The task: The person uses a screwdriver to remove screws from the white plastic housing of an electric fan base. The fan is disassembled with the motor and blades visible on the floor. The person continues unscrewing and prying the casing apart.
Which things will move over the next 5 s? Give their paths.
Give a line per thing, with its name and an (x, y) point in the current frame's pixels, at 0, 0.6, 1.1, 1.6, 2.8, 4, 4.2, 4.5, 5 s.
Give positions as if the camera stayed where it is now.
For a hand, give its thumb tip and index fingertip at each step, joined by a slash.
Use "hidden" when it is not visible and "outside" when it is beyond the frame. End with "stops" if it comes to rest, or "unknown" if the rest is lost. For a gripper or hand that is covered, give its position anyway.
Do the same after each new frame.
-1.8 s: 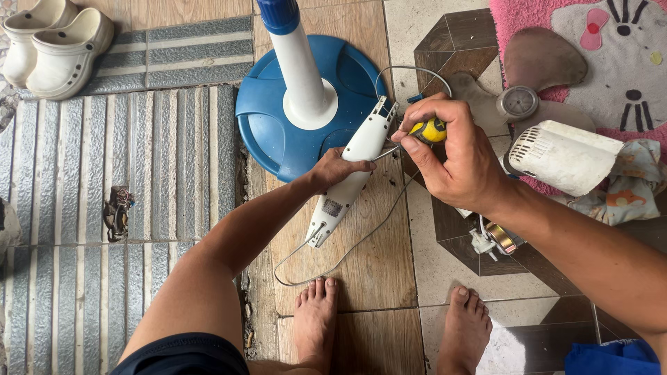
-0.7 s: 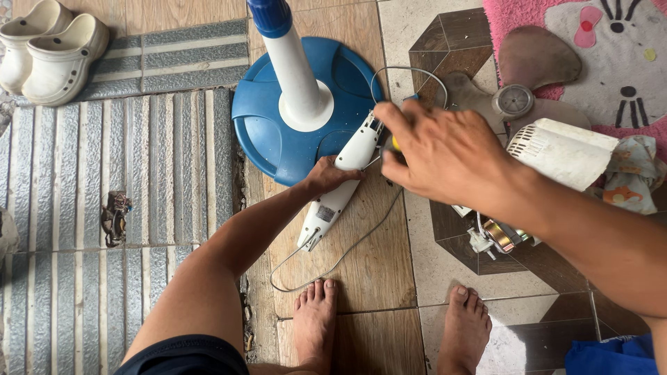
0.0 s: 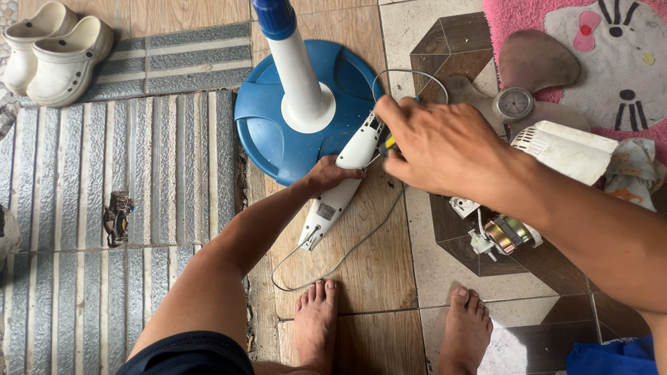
white plastic fan housing: (342, 180) (342, 181) (343, 179) (345, 176) (342, 177) (343, 181) (345, 184) (357, 180) (365, 174)
yellow and black screwdriver: (388, 147) hidden hidden (394, 148) (402, 129) (484, 99) (521, 96) (472, 101) (459, 102)
left hand: (364, 177)/(355, 166) (364, 177)/(359, 167) (364, 175)/(356, 160) (364, 176)/(356, 161) (363, 174)/(354, 164) (364, 176)/(355, 162) (359, 173)/(350, 161) (366, 164)/(362, 162) (375, 158)/(375, 162)
right hand: (379, 144)/(387, 103) (378, 151)/(396, 114) (359, 159)/(368, 132) (390, 155)/(433, 146) (389, 147)/(434, 133) (488, 79)/(504, 50) (500, 72)/(512, 49) (468, 109)/(472, 101) (457, 109)/(465, 101)

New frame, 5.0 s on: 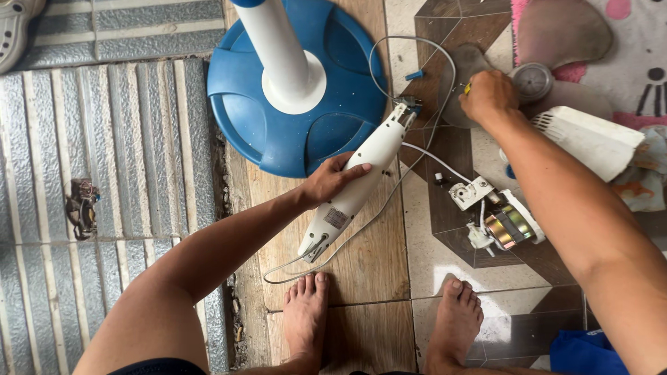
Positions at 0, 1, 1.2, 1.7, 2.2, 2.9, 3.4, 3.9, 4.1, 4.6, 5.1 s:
white plastic fan housing: (357, 180) (364, 200) (363, 201) (364, 201) (362, 199) (365, 202) (363, 201) (362, 201) (367, 193) (358, 178) (361, 178)
yellow and black screwdriver: (466, 90) (396, 160) (398, 158) (398, 157) (398, 162) (404, 156) (403, 160) (402, 159) (428, 125) (475, 151) (445, 170)
left hand: (370, 166)/(369, 164) (388, 188)/(382, 176) (390, 190)/(384, 177) (392, 192)/(383, 172) (391, 192)/(382, 173) (394, 196)/(385, 171) (393, 195)/(385, 171) (393, 200)/(386, 177) (389, 185)/(382, 163) (378, 164)/(371, 151) (378, 160)/(374, 150)
right hand: (462, 98)/(472, 88) (381, 176)/(385, 163) (383, 174)/(387, 162) (385, 172)/(391, 159) (384, 178)/(389, 166) (390, 178)/(393, 165) (392, 181)/(392, 171) (389, 185)/(392, 169) (423, 144)/(417, 122) (506, 128)/(551, 105) (457, 158)/(506, 135)

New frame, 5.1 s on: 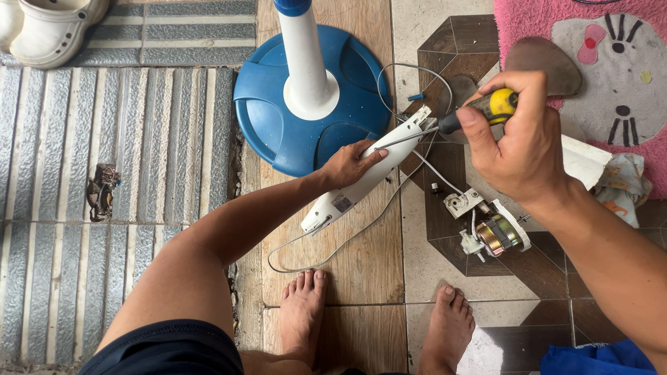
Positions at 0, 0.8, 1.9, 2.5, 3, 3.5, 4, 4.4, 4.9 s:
white plastic fan housing: (368, 171) (357, 171) (348, 169) (347, 172) (345, 170) stops
yellow and black screwdriver: (450, 123) (433, 139) (399, 140) (421, 125) (409, 137) (420, 130) (426, 131) (429, 126) (417, 140)
left hand: (385, 152)/(380, 149) (374, 151)/(367, 147) (365, 147)/(357, 148) (366, 148)/(353, 149) (363, 151)/(350, 150) (368, 151)/(355, 147) (367, 146)/(352, 145) (369, 147)/(353, 143) (363, 147)/(349, 141)
right hand: (460, 110)/(498, 91) (450, 144)/(483, 125) (404, 147)/(423, 122) (410, 126)/(437, 98) (411, 143)/(433, 121) (431, 132)/(467, 119) (418, 134)/(452, 101) (423, 132)/(464, 97) (424, 145)/(446, 121)

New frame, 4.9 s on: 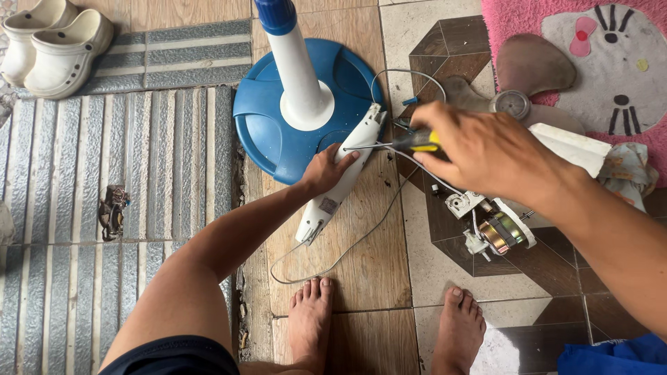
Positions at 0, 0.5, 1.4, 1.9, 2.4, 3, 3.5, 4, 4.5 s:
white plastic fan housing: (342, 174) (346, 172) (347, 172) (347, 173) (348, 180) (352, 178) (350, 187) (356, 175) (368, 157)
yellow and black screwdriver: (400, 144) (400, 148) (397, 150) (397, 151) (409, 144) (412, 136) (516, 87) (468, 104) (451, 106)
left hand: (358, 153)/(346, 149) (364, 153)/(349, 149) (363, 153)/(349, 150) (362, 154)/(350, 152) (369, 161)/(355, 155) (366, 157)/(349, 155) (363, 183)/(355, 167) (365, 163)/(357, 160) (362, 154)/(362, 157)
right hand: (407, 148)/(428, 124) (407, 158)/(426, 127) (406, 167)/(420, 133) (407, 169)/(419, 136) (409, 137)/(445, 141) (415, 118)/(453, 123) (536, 32)/(535, 20) (461, 110)/(461, 106) (447, 110)/(450, 105)

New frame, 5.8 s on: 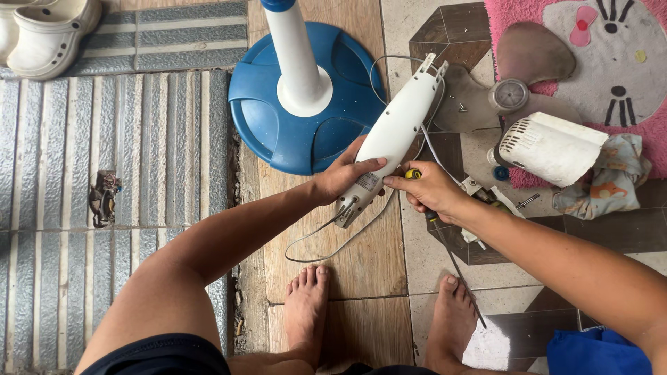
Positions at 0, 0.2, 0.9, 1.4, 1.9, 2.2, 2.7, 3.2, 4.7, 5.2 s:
white plastic fan housing: (392, 140) (393, 141) (392, 144) (387, 146) (381, 146) (381, 145) (377, 149) (379, 146) (384, 169) (377, 165)
yellow and black screwdriver: (434, 219) (444, 214) (478, 143) (408, 162) (431, 149) (427, 157) (409, 176) (413, 170) (384, 131) (397, 150)
left hand: (383, 163)/(376, 138) (384, 160)/(380, 138) (382, 166)/(381, 153) (379, 167)/(378, 153) (375, 169)/(372, 150) (374, 168)/(371, 153) (374, 169)/(373, 149) (373, 167)/(368, 154) (375, 170)/(376, 183) (376, 173)/(370, 174)
right hand: (388, 181)/(393, 183) (395, 173)/(400, 179) (461, 140)/(480, 120) (422, 173)/(409, 140) (419, 162)/(458, 128) (424, 159)/(448, 132) (409, 174)/(397, 130) (413, 162)/(414, 122) (359, 97)/(373, 71) (396, 160)/(398, 115)

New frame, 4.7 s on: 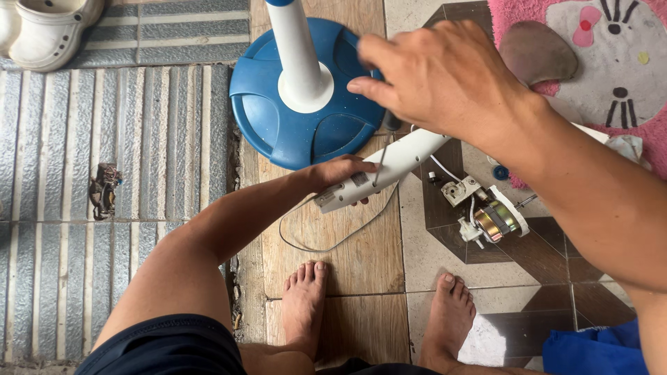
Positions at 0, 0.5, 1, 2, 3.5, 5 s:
white plastic fan housing: (388, 167) (381, 162) (382, 152) (378, 152) (374, 140) (382, 125)
yellow and black screwdriver: (391, 125) (404, 144) (419, 165) (433, 149) (542, 186) (469, 97)
left hand: (379, 167)/(379, 181) (380, 170)/(373, 172) (378, 163)/(367, 163) (377, 164)/(366, 163) (374, 157)/(354, 147) (370, 161)/(358, 132)
right hand: (367, 90)/(381, 64) (402, 155)/(405, 109) (418, 169)/(416, 132) (436, 151)/(455, 128) (522, 164)/(506, 163) (460, 112)/(470, 108)

